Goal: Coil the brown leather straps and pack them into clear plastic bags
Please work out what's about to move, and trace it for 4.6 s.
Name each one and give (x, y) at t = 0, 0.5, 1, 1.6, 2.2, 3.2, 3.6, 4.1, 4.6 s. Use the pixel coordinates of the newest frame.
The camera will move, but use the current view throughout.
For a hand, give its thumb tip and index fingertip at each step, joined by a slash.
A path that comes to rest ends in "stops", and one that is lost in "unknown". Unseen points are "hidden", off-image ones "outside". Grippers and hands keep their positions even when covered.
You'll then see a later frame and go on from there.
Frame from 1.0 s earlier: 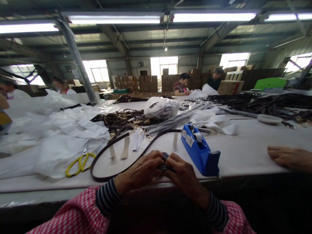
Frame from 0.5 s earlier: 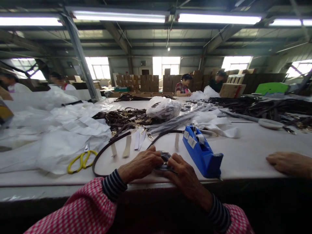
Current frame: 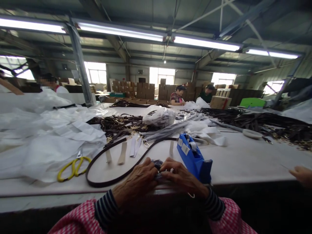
coiled strap in clear plastic sleeve with metal clasp: (158, 168) (139, 159) (142, 163) (144, 162) (144, 162) (156, 165) (161, 165) (159, 165) (158, 166)
pale paper wrapping strip: (172, 148) (168, 151) (160, 176) (160, 176) (158, 179) (165, 180) hidden hidden hidden
left hand: (155, 180)/(156, 180) (141, 163)/(140, 168) (140, 161)/(140, 164) (143, 161)/(142, 166) (142, 161)/(143, 165) (156, 164)/(156, 172) (159, 173)/(162, 175) (159, 172)/(160, 181) (160, 175)/(158, 165)
right hand: (163, 169)/(162, 170) (170, 153)/(168, 157) (179, 207)/(166, 207) (182, 203)/(170, 201) (177, 200)/(165, 199) (171, 184)/(166, 185) (168, 178)/(163, 183) (164, 173)/(163, 171) (160, 173)/(160, 172)

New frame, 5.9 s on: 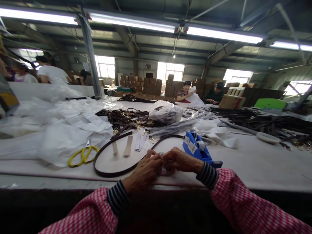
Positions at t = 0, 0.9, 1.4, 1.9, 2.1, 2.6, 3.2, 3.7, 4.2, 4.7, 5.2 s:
coiled strap in clear plastic sleeve with metal clasp: (162, 162) (165, 162) (164, 162) (165, 162) (165, 161) (165, 155) (168, 150) (173, 153) (176, 160) (170, 161) (170, 165)
pale paper wrapping strip: (163, 169) (164, 170) (163, 170) (163, 169) (164, 167) (164, 160) (167, 155) (173, 154) (177, 164) (172, 165) (171, 167)
piece of clear tape: hidden hidden hidden hidden hidden hidden (214, 154) (218, 173) (181, 168) (175, 165) (175, 170)
left hand: (162, 165)/(166, 169) (164, 171)/(165, 170) (163, 173)/(164, 169) (164, 173)/(163, 169) (163, 173)/(163, 175) (164, 161)/(163, 163) (168, 157)/(166, 158) (174, 155)/(173, 160) (178, 166)/(175, 169) (171, 168)/(169, 170) (171, 170)/(168, 173)
right hand: (164, 166)/(164, 171) (170, 179)/(163, 171) (170, 183)/(163, 169) (170, 186)/(164, 169) (170, 185)/(163, 169) (230, 157)/(224, 152) (217, 156)/(219, 164) (219, 177)/(222, 188) (181, 169)/(184, 180) (176, 171)/(172, 160) (177, 174)/(172, 164)

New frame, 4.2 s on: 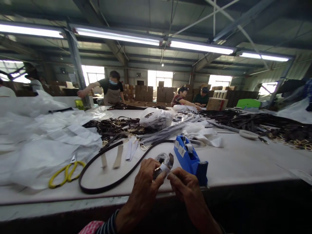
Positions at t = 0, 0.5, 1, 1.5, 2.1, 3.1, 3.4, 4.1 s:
coiled strap in clear plastic sleeve with metal clasp: (164, 164) (158, 167) (159, 170) (157, 166) (154, 166) (155, 165) (155, 166) (154, 170)
pale paper wrapping strip: (165, 168) (160, 170) (160, 173) (158, 169) (156, 168) (158, 170) (158, 172) (155, 168)
piece of clear tape: (168, 172) (162, 170) (163, 175) (162, 170) (159, 170) (161, 172) (161, 173) (162, 169)
left hand: (165, 171)/(164, 174) (159, 173)/(158, 176) (159, 175)/(157, 179) (159, 170)/(158, 175) (157, 171)/(156, 175) (157, 173)/(158, 175) (158, 174)/(159, 176) (156, 167)/(157, 175)
right hand: (168, 173)/(172, 184) (163, 176)/(160, 166) (164, 179)/(160, 170) (165, 188)/(162, 169) (165, 189)/(161, 168) (163, 174)/(161, 184) (162, 173)/(163, 183) (172, 170)/(164, 175)

